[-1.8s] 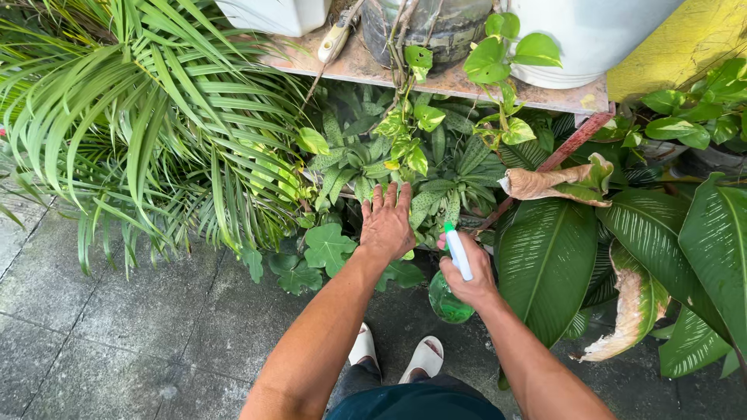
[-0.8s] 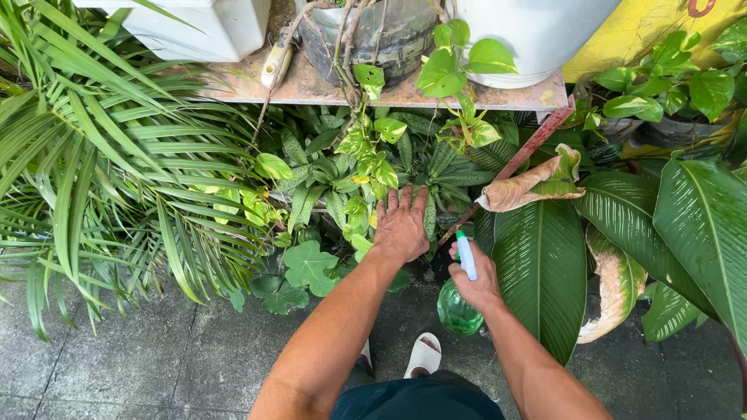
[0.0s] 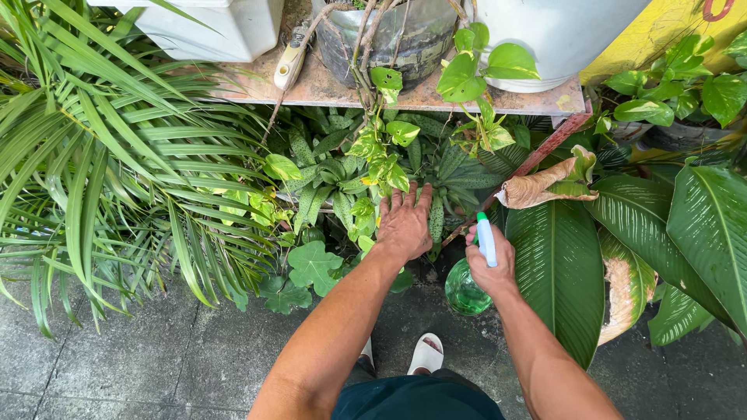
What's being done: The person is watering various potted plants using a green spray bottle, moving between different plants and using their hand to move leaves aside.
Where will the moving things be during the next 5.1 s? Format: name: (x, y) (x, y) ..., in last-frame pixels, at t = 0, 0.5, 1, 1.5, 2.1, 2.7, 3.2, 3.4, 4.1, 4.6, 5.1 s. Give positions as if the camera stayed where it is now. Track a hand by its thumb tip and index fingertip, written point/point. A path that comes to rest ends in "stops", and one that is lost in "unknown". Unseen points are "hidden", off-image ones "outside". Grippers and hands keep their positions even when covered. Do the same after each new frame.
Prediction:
green spray bottle with white trigger head: (473, 271) (461, 285) (478, 306) (499, 330) (506, 346) (523, 343) (488, 316) (479, 295) (472, 261) (621, 213) outside
left hand: (422, 234)/(423, 182) (409, 240)/(406, 190) (419, 270)/(412, 217) (437, 301)/(423, 248) (439, 317)/(418, 266) (448, 307)/(429, 258) (430, 291)/(405, 241) (421, 274)/(400, 224) (414, 228)/(400, 176) (535, 142)/(554, 21) (659, 84)/outside
right hand: (473, 245)/(472, 229) (453, 259)/(452, 245) (465, 282)/(460, 259) (479, 306)/(473, 288) (478, 326)/(469, 309) (498, 320)/(488, 303) (470, 297)/(461, 284) (463, 276)/(451, 261) (458, 241)/(446, 216) (605, 186)/(590, 141) outside

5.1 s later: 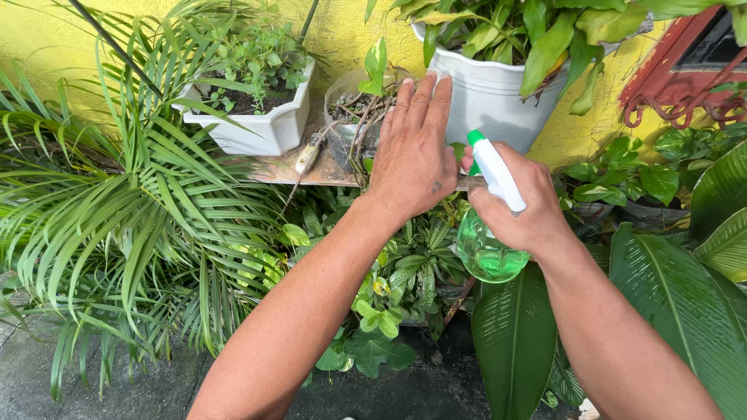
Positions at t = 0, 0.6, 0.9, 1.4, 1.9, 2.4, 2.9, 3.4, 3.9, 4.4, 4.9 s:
green spray bottle with white trigger head: (491, 217) (573, 187) (614, 175) (646, 158) (661, 124) (623, 122) (598, 96) (594, 85) (671, 71) (628, 143) (575, 175)
left hand: (440, 152)/(438, 77) (514, 120)/(540, 24) (558, 109)/outside (618, 73)/outside (595, 44)/outside (541, 64)/outside (517, 113)/(544, 24) (514, 107)/(537, 14) (562, 72)/outside (532, 84)/outside (519, 92)/outside
right hand: (480, 192)/(470, 161) (579, 153)/(577, 122) (619, 143)/(622, 103) (650, 123)/(656, 88) (677, 84)/(686, 47) (624, 83)/(621, 51) (578, 45)/(576, 21) (574, 28)/(571, 18) (689, 3)/outside (658, 91)/(661, 74) (586, 126)/(595, 113)

